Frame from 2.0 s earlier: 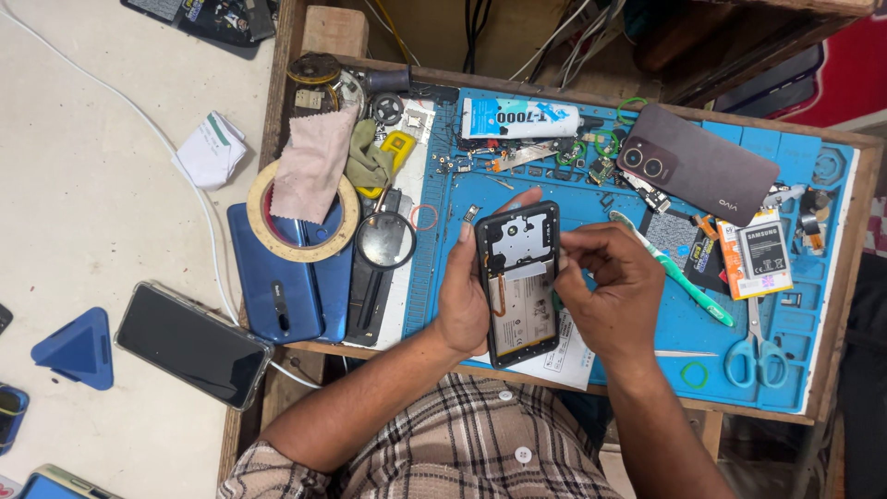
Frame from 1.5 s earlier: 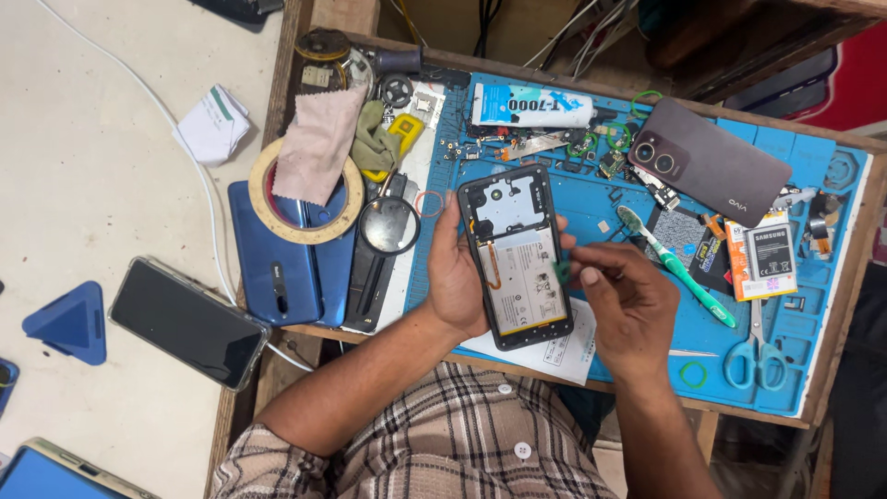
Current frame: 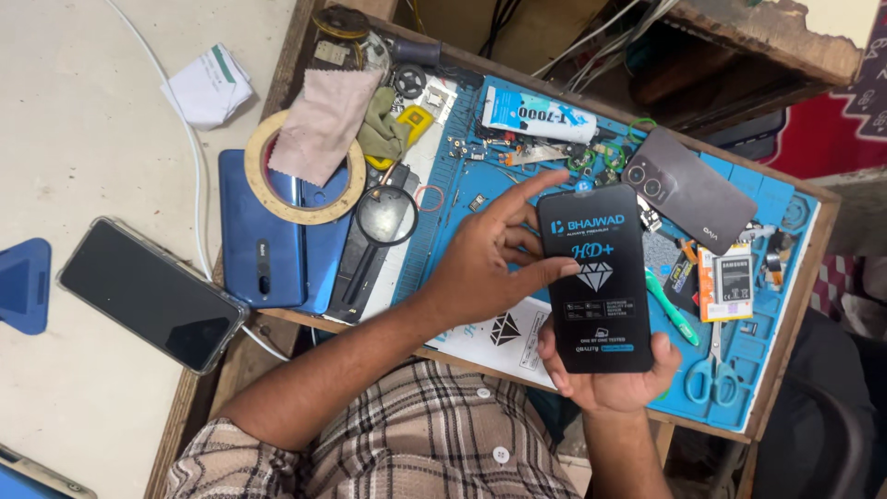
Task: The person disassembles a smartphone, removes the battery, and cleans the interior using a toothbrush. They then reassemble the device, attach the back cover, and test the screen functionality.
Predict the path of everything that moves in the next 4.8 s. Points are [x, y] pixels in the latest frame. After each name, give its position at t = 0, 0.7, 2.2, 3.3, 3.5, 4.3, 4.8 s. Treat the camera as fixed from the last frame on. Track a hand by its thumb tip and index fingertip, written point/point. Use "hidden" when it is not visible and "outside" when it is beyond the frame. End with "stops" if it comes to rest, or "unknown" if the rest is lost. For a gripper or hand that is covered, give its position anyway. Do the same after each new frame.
black smartphone with open back: [596, 280] [574, 262] [562, 278] [531, 333] [523, 335] [590, 267] [572, 264]
left hand: [572, 275]/[564, 170] [549, 251]/[540, 172] [538, 276]/[523, 213] [519, 327]/[507, 299] [514, 328]/[506, 288] [588, 262]/[579, 232] [574, 248]/[574, 209]
right hand: [674, 338]/[578, 283] [673, 318]/[570, 279] [580, 298]/[587, 292] [556, 338]/[563, 323] [542, 341]/[553, 322] [617, 280]/[638, 257] [634, 289]/[623, 262]

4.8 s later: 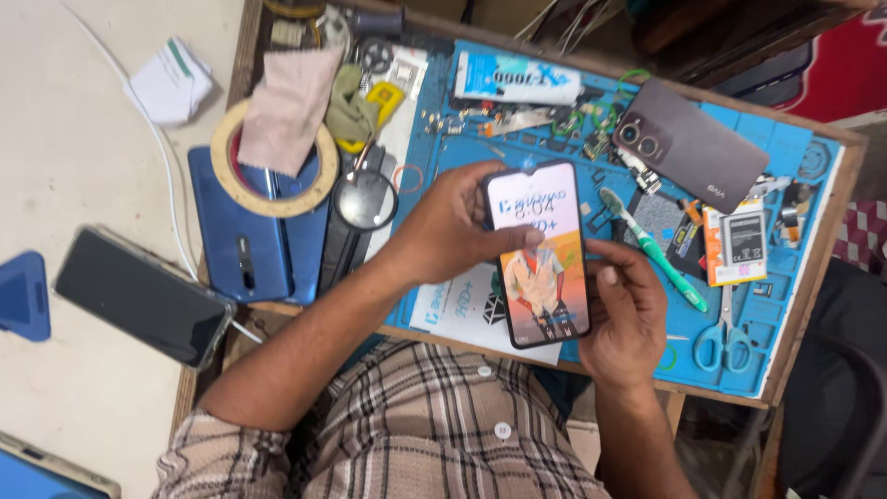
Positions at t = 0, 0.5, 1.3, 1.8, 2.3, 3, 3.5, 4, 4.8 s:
black smartphone with open back: [539, 254] [535, 255] [543, 251] [535, 252] [535, 250] [549, 258] [548, 264] [536, 268] [529, 231]
left hand: [535, 238]/[534, 196] [535, 235]/[530, 201] [510, 281]/[528, 211] [503, 275]/[521, 219] [506, 270]/[525, 217] [507, 298]/[535, 222] [501, 303]/[531, 238] [495, 289]/[520, 239] [549, 255]/[515, 173]
right hand: [608, 276]/[596, 247] [588, 274]/[585, 246] [590, 275]/[594, 243] [567, 280]/[588, 252] [569, 279]/[588, 249] [581, 275]/[596, 247] [581, 279]/[595, 245] [573, 277]/[586, 241] [604, 273]/[562, 264]

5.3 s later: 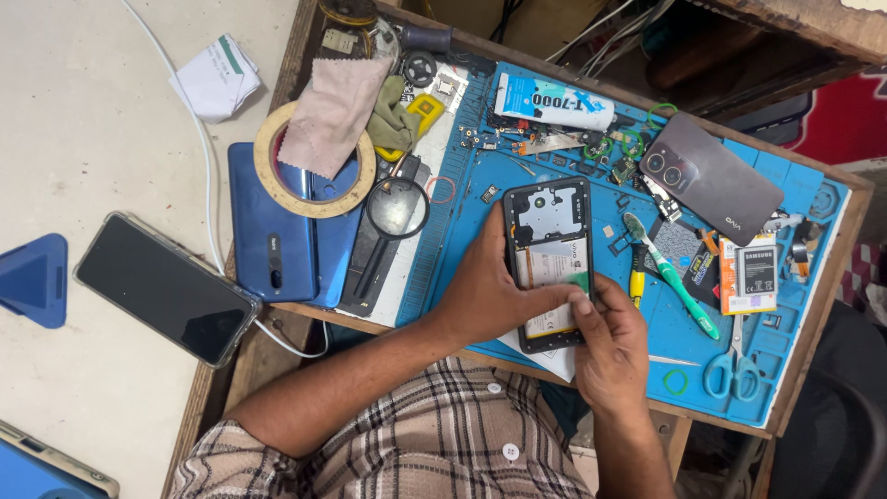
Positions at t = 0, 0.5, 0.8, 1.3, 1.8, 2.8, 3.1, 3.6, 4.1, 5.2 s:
black smartphone with open back: [552, 265] [534, 263] [534, 267] [534, 271] [525, 267] [527, 268] [581, 297] [556, 274] [549, 265] [538, 260]
Vivo phone back cover, maroon and grey: [711, 179] [711, 179] [711, 179] [711, 179] [711, 179] [711, 179] [711, 179] [711, 179] [718, 190] [771, 207]
T-7000 glue tube: [554, 103] [554, 103] [554, 103] [554, 103] [555, 104] [614, 259] [679, 228] [691, 198] [634, 174] [634, 174]
left hand: [573, 294]/[541, 211] [469, 215]/[574, 234] [473, 208]/[577, 223] [487, 212]/[573, 231] [488, 205]/[574, 234] [505, 204]/[579, 239] [618, 370]/[616, 260] [571, 348]/[609, 253] [581, 330]/[602, 236] [627, 277]/[648, 212]
right hand: [584, 301]/[574, 274] [554, 302]/[551, 289] [516, 313]/[538, 268] [517, 308]/[534, 262] [602, 146]/[609, 104] [626, 297]/[650, 261] [679, 277]/[713, 251] [679, 241]/[711, 210] [722, 229]/[794, 160] [815, 252]/[831, 247]

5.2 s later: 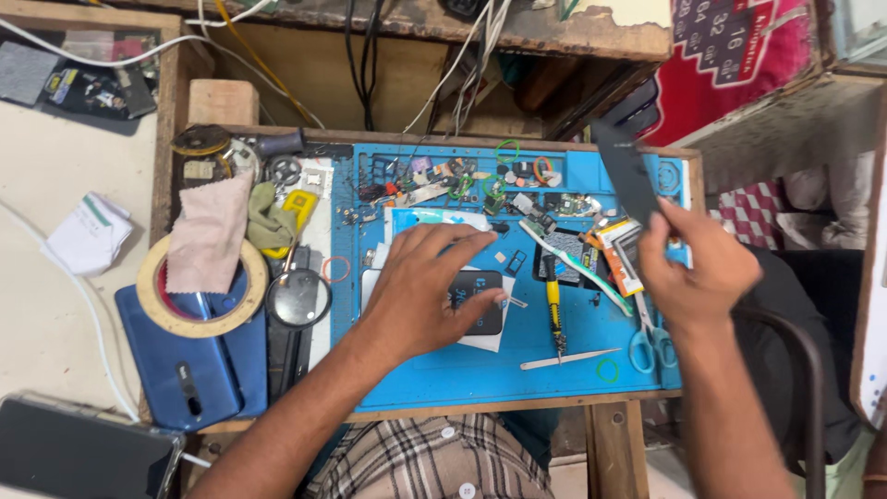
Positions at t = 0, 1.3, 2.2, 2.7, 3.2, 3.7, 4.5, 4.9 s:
Vivo phone back cover, maroon and grey: [631, 180] [485, 262] [494, 261] [489, 266] [490, 265] [489, 271] [484, 268] [480, 273]
green and white toothbrush: [577, 268] [586, 263] [562, 267] [572, 252] [558, 251] [550, 258] [559, 264] [550, 282]
left hand: [499, 298]/[491, 236] [498, 264]/[480, 157] [497, 253]/[519, 210] [490, 258]/[502, 184] [492, 259]/[506, 190] [491, 258]/[508, 192] [485, 256]/[502, 185] [490, 264]/[507, 189]
right hand: [657, 217]/[664, 209] [586, 272]/[594, 250] [558, 282]/[545, 250] [570, 267]/[572, 238] [549, 265]/[540, 237] [554, 270]/[537, 241] [555, 283]/[540, 260] [551, 297]/[536, 269]

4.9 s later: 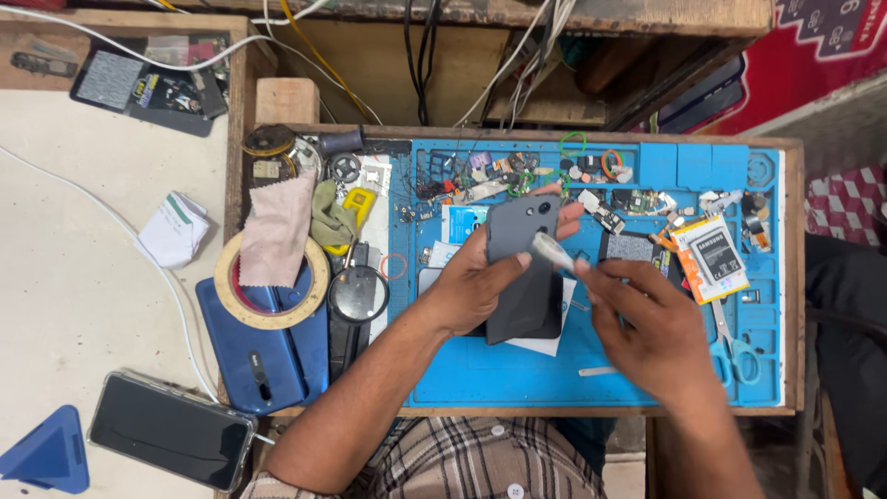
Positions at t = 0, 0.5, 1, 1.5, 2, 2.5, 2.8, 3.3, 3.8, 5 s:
Vivo phone back cover, maroon and grey: [524, 269] [524, 266] [527, 270] [526, 270] [531, 281] [534, 286] [533, 286] [510, 384] [503, 370] [522, 392]
green and white toothbrush: [596, 280] [599, 266] [590, 280] [609, 277] [608, 267] [648, 231] [658, 253] [626, 249] stops
metal tweezers: [601, 371] [601, 371] [601, 371] [601, 371] [601, 371] [601, 371] [601, 371] [601, 371] [639, 344] [645, 399]
left hand: [537, 259]/[556, 184] [532, 259]/[551, 179] [534, 267]/[556, 182] [535, 262]/[553, 179] [539, 279]/[563, 194] [540, 287]/[568, 201] [542, 283]/[562, 193] [542, 391]/[563, 342] [531, 391]/[549, 333] [550, 382]/[567, 365]
right hand: [597, 296]/[584, 266] [604, 287]/[593, 260] [589, 293]/[580, 265] [609, 284]/[609, 259] [607, 276]/[603, 265] [642, 240]/[646, 215] [658, 263]/[661, 247] [622, 345]/[620, 329] [650, 352]/[653, 351] [623, 388]/[630, 383]

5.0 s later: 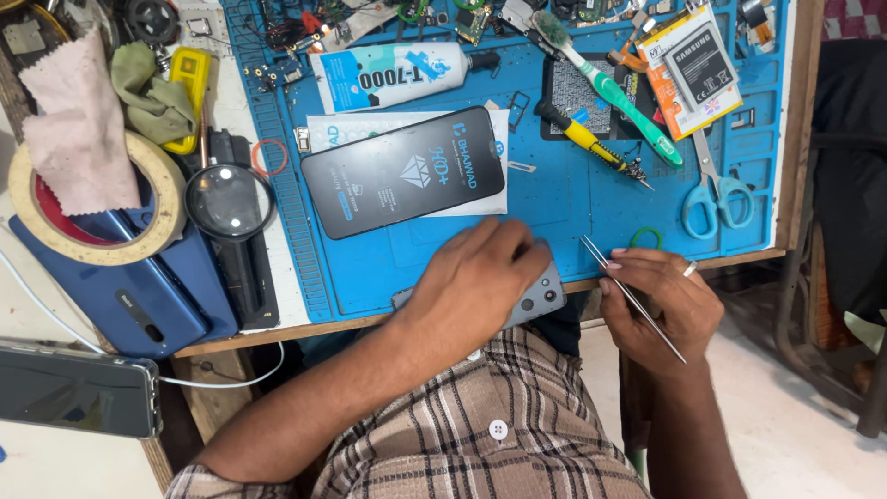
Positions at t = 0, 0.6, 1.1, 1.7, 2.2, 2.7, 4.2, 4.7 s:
Vivo phone back cover, maroon and grey: [485, 295] [500, 242] stops
metal tweezers: [633, 299] [645, 296] [644, 285] [664, 290] [658, 283] [660, 280] [666, 277] [661, 272]
left hand: [518, 280]/[537, 257] [556, 282]/[556, 217] [562, 274]/[561, 224] stops

